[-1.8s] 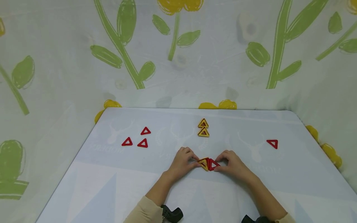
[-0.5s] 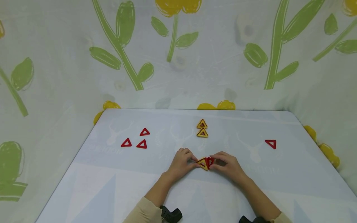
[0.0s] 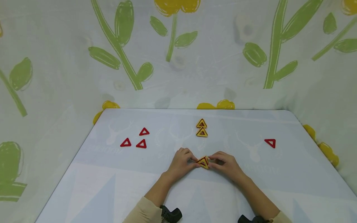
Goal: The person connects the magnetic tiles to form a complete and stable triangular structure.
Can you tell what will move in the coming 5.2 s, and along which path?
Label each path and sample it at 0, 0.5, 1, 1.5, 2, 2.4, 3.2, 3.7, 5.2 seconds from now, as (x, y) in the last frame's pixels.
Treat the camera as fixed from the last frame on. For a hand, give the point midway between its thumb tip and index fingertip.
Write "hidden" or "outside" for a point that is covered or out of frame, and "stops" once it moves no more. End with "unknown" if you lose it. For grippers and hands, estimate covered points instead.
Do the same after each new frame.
yellow and red magnetic tile pyramid: (204, 162) (203, 161) (202, 156) (202, 151) (201, 146) (201, 142) stops
left hand: (197, 165) (198, 164) (197, 160) (196, 155) (196, 148) (196, 145) (194, 146) (186, 147) (140, 146)
right hand: (209, 163) (207, 164) (206, 159) (205, 154) (206, 148) (206, 146) (210, 147) (223, 146) (276, 144)

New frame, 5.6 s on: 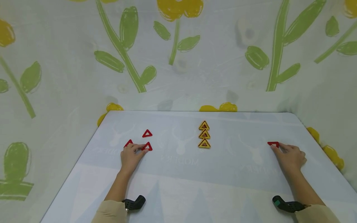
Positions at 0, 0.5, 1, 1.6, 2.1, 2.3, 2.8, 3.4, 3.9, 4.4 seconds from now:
red triangular magnetic tile: (147, 147) (149, 148) (154, 152) (163, 158) (168, 160) (169, 161) (174, 162) (179, 164) (185, 165) (190, 166)
red triangular magnetic tile: (274, 145) (270, 146) (265, 149) (257, 156) (250, 159) (249, 160) (243, 163) (236, 166) (230, 167) (224, 167)
left hand: (144, 149) (146, 150) (150, 154) (159, 159) (165, 162) (166, 163) (171, 164) (177, 165) (182, 166) (188, 167)
right hand: (279, 146) (275, 147) (268, 150) (260, 157) (254, 161) (252, 162) (244, 165) (237, 168) (231, 169) (225, 169)

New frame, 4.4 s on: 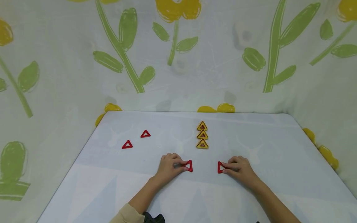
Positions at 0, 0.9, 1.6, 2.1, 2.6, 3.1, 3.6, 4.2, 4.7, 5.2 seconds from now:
red triangular magnetic tile: (189, 166) (198, 167) stops
red triangular magnetic tile: (221, 167) (210, 168) (207, 167) stops
red triangular magnetic tile: (146, 134) (146, 134) (146, 134) (146, 134) (146, 134) (146, 134) (146, 134) (147, 135) (153, 139) (160, 141)
left hand: (186, 167) (195, 168) (197, 167) (193, 165) (176, 159) (155, 143) (144, 133) (145, 135) (151, 138) (158, 141)
right hand: (223, 169) (211, 169) (207, 167) stops

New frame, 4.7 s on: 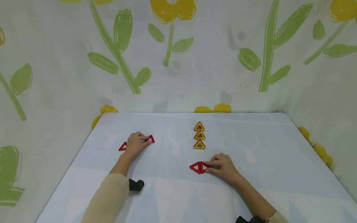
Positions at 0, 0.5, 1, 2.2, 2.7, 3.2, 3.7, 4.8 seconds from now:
red triangular magnetic tile: (150, 140) (157, 142) (162, 145) (179, 153) (186, 157) (190, 160) stops
left hand: (148, 140) (155, 142) (161, 145) (178, 154) (185, 159) (189, 161) (190, 160) (171, 152)

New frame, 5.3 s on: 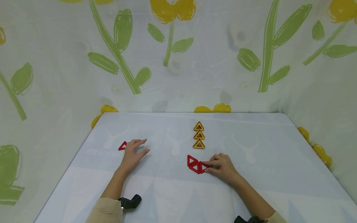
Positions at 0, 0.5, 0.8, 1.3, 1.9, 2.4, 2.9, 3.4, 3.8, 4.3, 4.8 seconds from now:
red triangular magnetic tile: (123, 146) (123, 146) (124, 146) (129, 148) (133, 151) (138, 156) (147, 160) (154, 164) (162, 167) (174, 170) (183, 173)
left hand: (146, 146) (125, 144) (123, 146) (126, 148) (130, 151) (136, 157) (145, 162) (153, 166) (161, 169) (173, 171) (183, 175)

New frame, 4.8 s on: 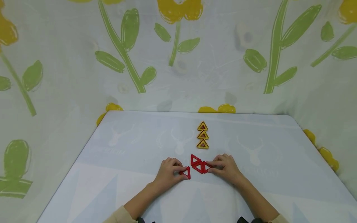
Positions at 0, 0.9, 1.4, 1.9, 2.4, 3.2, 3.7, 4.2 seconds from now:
red triangular magnetic tile: (186, 173) (192, 173) (195, 175) (196, 177) (200, 176) stops
left hand: (186, 174) (193, 175) (190, 165) (191, 165) (191, 165) (193, 165) (193, 164) (196, 166)

